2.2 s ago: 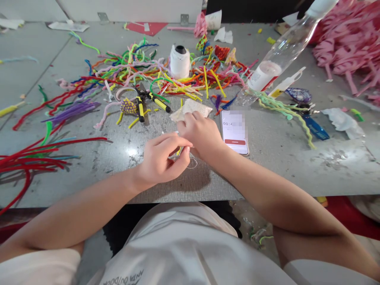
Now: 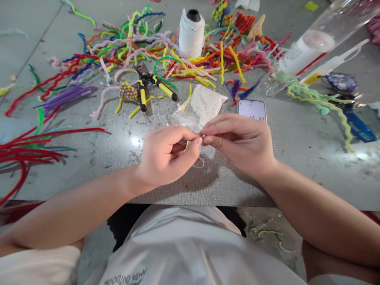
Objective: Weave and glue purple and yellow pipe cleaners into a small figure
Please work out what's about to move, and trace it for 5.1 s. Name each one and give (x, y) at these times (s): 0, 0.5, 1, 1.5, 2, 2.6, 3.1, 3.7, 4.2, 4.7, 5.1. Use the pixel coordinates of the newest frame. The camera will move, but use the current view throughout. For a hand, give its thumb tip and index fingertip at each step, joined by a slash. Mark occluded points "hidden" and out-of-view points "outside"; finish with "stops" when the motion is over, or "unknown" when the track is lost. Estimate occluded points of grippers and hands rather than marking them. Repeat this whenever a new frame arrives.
tiny white bead: (203, 136) (202, 138) (203, 137) (202, 142) (203, 143) (202, 145) stops
left hand: (202, 140)/(197, 151) (200, 141)/(195, 151) (200, 142)/(197, 150) (198, 145)/(195, 154) stops
right hand: (200, 143)/(202, 139) (200, 142)/(199, 143) (201, 141)/(200, 142) (202, 146)/(201, 149) (203, 147)/(204, 147) (205, 147)/(205, 151) (204, 148)/(205, 151) (205, 148)/(205, 154) (204, 148)/(204, 153) (203, 150)/(206, 153) (202, 151)/(205, 153)

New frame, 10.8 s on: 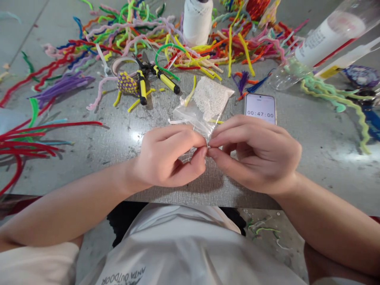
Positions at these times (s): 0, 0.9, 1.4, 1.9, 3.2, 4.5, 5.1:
thin white thread with needle: (207, 154) (206, 154) (206, 155) hidden (197, 159) stops
left hand: (202, 147)/(202, 157) (201, 148)/(201, 159) (201, 148)/(202, 159) (200, 144)/(203, 154) (205, 137)/(203, 144) (207, 138)/(210, 147) (210, 140)/(208, 146)
right hand: (211, 149)/(211, 153) (210, 150)/(210, 154) (210, 151)/(209, 154) (211, 149)/(207, 157) (215, 139)/(215, 143) (217, 135)/(212, 144) (219, 141)/(217, 144)

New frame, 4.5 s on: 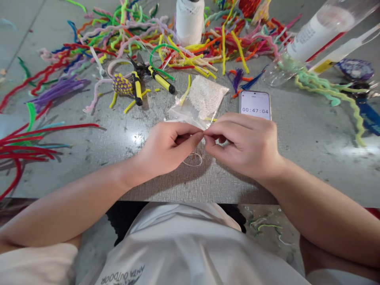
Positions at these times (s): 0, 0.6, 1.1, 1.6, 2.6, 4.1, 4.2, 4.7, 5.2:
left hand: (201, 136)/(205, 145) (204, 138)/(203, 144) (211, 142)/(199, 145) (216, 147)/(201, 152) (206, 147)/(198, 147) (204, 139)/(195, 143) (204, 141)/(195, 144) (205, 140)/(197, 145) (202, 143)/(194, 148)
right hand: (211, 132)/(207, 142) (214, 138)/(212, 142) (210, 139)/(208, 142) (212, 140)/(212, 148) (210, 137)/(210, 142) (202, 129)/(206, 139) (199, 128)/(211, 143) (198, 131)/(201, 129) (196, 127)/(211, 148)

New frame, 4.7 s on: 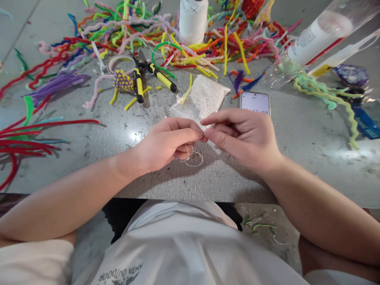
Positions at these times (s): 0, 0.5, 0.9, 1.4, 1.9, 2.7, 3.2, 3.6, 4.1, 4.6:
thin white thread with needle: (192, 156) (193, 156) (193, 154) (193, 156) (192, 156) (194, 154) (197, 147) (195, 150) (196, 153) (194, 149)
left hand: (206, 139)/(198, 143) (203, 141)/(195, 146) (204, 138)/(193, 140) (201, 139)/(194, 141) (202, 139)/(196, 142) (205, 137)/(196, 140) (204, 140)/(203, 138) (204, 138)/(206, 140) (199, 141)/(207, 145) (210, 137)/(206, 140)
right hand: (200, 129)/(203, 128) (198, 125)/(212, 147) (215, 116)/(210, 124) (203, 132)/(203, 130) (208, 133)/(214, 145) (222, 117)/(212, 114) (234, 86)/(196, 130) (240, 90)/(190, 138) (234, 90)/(199, 142) (214, 118)/(215, 115)

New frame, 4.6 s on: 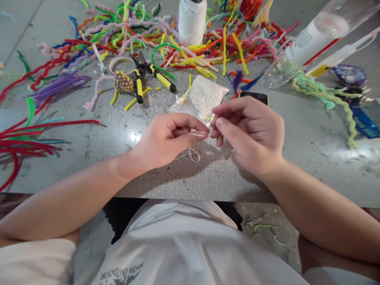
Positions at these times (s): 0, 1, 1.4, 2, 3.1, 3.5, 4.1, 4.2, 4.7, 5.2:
thin white thread with needle: (193, 148) (191, 150) (190, 150) (193, 150) (191, 152) (191, 153) (190, 155) (190, 155) (192, 156) hidden
tiny white bead: hidden hidden (209, 140) (223, 128) (214, 128) (210, 131) (208, 131) (209, 132) (207, 134) (207, 135)
left hand: (209, 137)/(205, 139) (223, 143)/(203, 141) (221, 146)/(203, 143) (220, 153)/(212, 149) (199, 129)/(211, 134) (198, 134)/(209, 140) (197, 134)/(208, 139) (197, 133)/(207, 137) (199, 136)/(210, 140) (200, 139)/(211, 145)
right hand: (212, 118)/(214, 115) (202, 145)/(206, 136) (204, 147)/(208, 143) (216, 141)/(220, 133) (206, 139)/(209, 130) (203, 143)/(208, 131) (202, 143)/(206, 133) (202, 143)/(205, 133) (201, 144)/(202, 135) (198, 146)/(200, 135)

